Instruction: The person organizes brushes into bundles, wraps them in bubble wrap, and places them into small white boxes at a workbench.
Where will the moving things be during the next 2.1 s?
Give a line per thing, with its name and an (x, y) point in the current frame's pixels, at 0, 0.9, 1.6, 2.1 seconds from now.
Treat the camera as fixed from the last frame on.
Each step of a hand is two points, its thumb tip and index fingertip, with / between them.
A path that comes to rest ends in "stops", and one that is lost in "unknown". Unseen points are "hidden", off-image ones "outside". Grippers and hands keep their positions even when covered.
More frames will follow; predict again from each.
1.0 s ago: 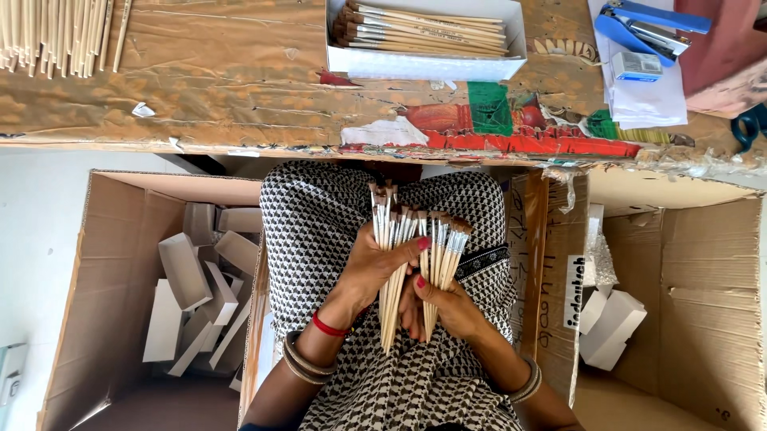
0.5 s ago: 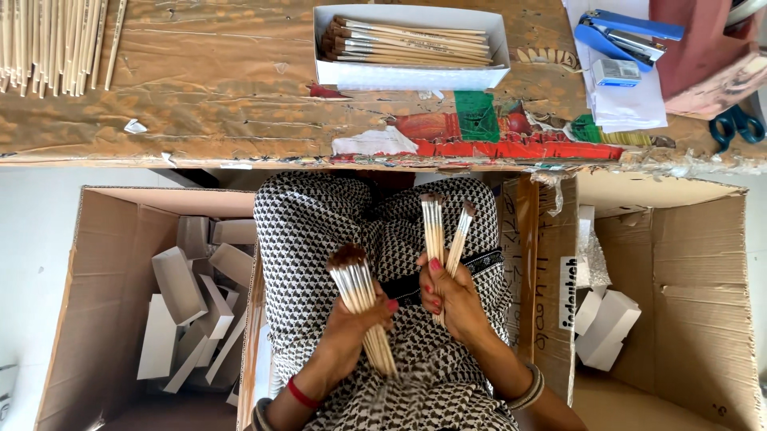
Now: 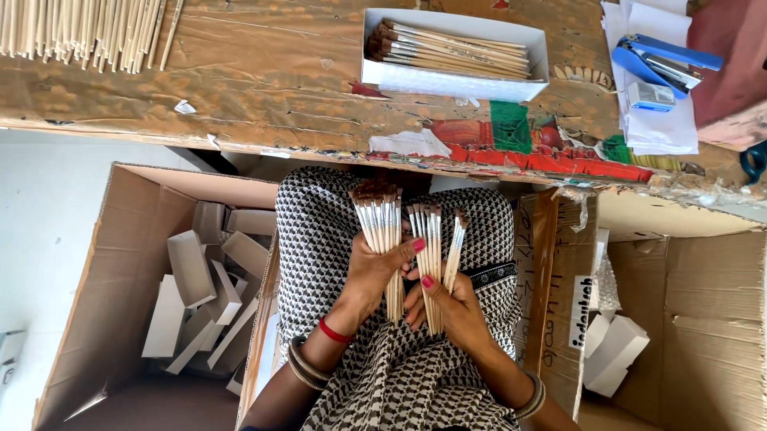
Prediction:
large bundle of wooden paintbrushes: (386, 244) (393, 247) (386, 250) (367, 263)
small bundle of wooden paintbrushes: (434, 266) (440, 267) (442, 273) (446, 227)
left hand: (417, 242)/(417, 234) (421, 242)/(408, 227) (414, 245)/(409, 225) (392, 250)/(384, 237)
right hand: (428, 277)/(409, 275) (431, 273)/(415, 290) (432, 282)/(415, 315) (420, 244)/(409, 257)

